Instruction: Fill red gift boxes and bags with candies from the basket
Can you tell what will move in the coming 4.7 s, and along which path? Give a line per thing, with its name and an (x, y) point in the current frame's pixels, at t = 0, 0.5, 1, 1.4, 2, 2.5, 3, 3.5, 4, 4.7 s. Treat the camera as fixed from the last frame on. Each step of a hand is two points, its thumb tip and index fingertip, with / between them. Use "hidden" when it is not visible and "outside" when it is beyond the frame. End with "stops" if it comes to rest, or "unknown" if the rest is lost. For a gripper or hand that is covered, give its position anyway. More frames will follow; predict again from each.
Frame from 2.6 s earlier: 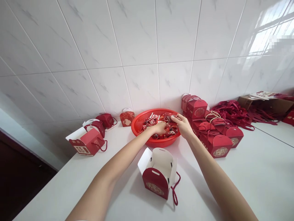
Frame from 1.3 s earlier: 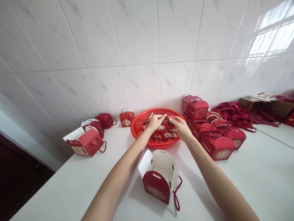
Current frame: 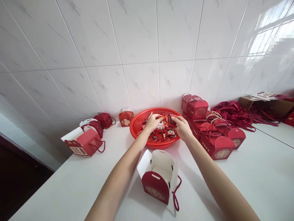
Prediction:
handful of dark red wrapped candies: (171, 120) (171, 119) (171, 118) (173, 117) (173, 118) (173, 118) (172, 117) (172, 118) (172, 117) (175, 112)
red and white candy packet: hidden hidden hidden hidden hidden hidden (161, 125) (158, 126) (161, 124) (158, 133)
left hand: (162, 117)/(162, 120) (166, 144)/(165, 143) (171, 145)/(163, 142) (169, 120)/(163, 126) (163, 115)/(162, 117) (156, 119)/(159, 120) (148, 136)/(151, 130) (154, 134)/(157, 128) (157, 128)/(159, 121) (157, 131)/(159, 125)
right hand: (170, 116)/(173, 117) (171, 116)/(173, 117) (170, 116)/(173, 117) (174, 115)/(176, 116) (173, 115)/(175, 116) (173, 115)/(174, 115) (172, 114)/(173, 115) (173, 114)/(174, 116) (173, 115)/(174, 115) (175, 110)/(174, 110)

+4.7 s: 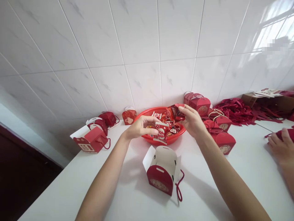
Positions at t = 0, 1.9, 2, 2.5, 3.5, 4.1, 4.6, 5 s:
red gift box with cord handles: (163, 171) (166, 168) (167, 168) (165, 168) (164, 170) (163, 167) (157, 170) (167, 166)
handful of dark red wrapped candies: (177, 112) (169, 172) (169, 172) (169, 172) hidden hidden hidden hidden
red and white candy packet: (161, 132) (161, 167) (161, 167) (161, 167) hidden hidden hidden hidden
right hand: (177, 111)/(176, 111) (164, 151)/(164, 148) (165, 149)/(164, 148) (179, 156)/(175, 148) (176, 156)/(172, 158) (176, 164)/(179, 167) (174, 148)/(172, 141) (162, 143)/(165, 146)

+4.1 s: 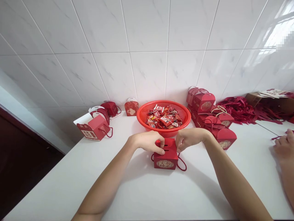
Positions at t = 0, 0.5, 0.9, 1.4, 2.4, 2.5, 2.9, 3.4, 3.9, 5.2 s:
red gift box with cord handles: (165, 155) (163, 155) (174, 151) (172, 140) (231, 125) (230, 124) (235, 129) stops
left hand: (164, 155)/(160, 152) (167, 145)/(169, 135) (181, 154)/(184, 119) (178, 146)/(181, 110) (163, 125)/(164, 130) (163, 125)/(163, 130) (164, 126)/(161, 133) (160, 130)/(161, 132) (160, 131)/(162, 130) (179, 130)/(181, 126)
right hand: (178, 153)/(181, 155) (181, 135)/(178, 130) (169, 131)/(172, 134) (188, 109)/(187, 114) (232, 108)/(233, 113) (228, 110)/(230, 114) (190, 125)/(188, 126) (159, 137)/(152, 132) (159, 138)/(154, 127) (159, 142)/(152, 132)

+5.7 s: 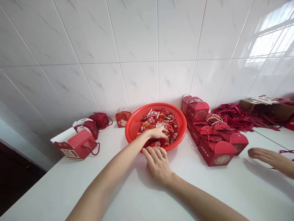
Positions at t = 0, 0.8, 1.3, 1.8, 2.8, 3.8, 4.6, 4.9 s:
left hand: (169, 141)/(169, 138) (157, 128)/(158, 122) (162, 138)/(159, 127) (157, 134)/(156, 132) (158, 134)/(157, 131) (163, 128)/(163, 128) (155, 124)/(159, 120) (161, 131)/(167, 124)
right hand: (151, 162)/(142, 150) (151, 161)/(143, 150) (151, 156)/(144, 145) (154, 153)/(146, 142) (153, 158)/(146, 149) (164, 131)/(161, 125) (162, 141)/(158, 136) (160, 143)/(156, 140)

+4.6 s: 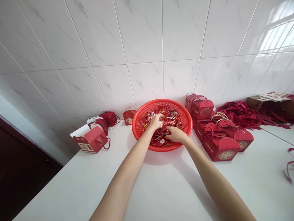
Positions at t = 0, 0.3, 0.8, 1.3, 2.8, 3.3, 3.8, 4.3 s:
left hand: (160, 122)/(164, 117) (166, 127)/(172, 121) (167, 129)/(168, 127) (159, 122)/(162, 117) (161, 115)/(164, 115) (156, 121)/(159, 116) (166, 127)/(164, 123) (167, 127)/(168, 120)
right hand: (167, 137)/(164, 132) (166, 138)/(161, 136) (165, 137)/(162, 136) (165, 138)/(164, 135) (173, 115)/(174, 121) (165, 132)/(167, 134) (172, 127)/(170, 121) (173, 127)/(171, 119)

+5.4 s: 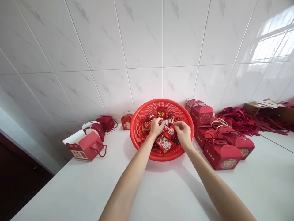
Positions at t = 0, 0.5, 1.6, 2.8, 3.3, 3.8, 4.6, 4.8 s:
red plastic candy basket: (162, 130) (164, 129) (167, 134) stops
small red wrapped candies: hidden hidden (174, 128) (180, 125) stops
left hand: (163, 121)/(164, 120) (156, 129)/(156, 123) (160, 127)/(157, 128) (164, 138)/(165, 137) (160, 129)/(167, 128) (170, 140)/(170, 136) (170, 137)/(169, 135) (170, 131)/(168, 129)
right hand: (175, 125)/(173, 125) (170, 136)/(167, 134) (173, 128)/(173, 125) (177, 127)/(182, 122) (177, 124)/(178, 119) (177, 124)/(178, 122) stops

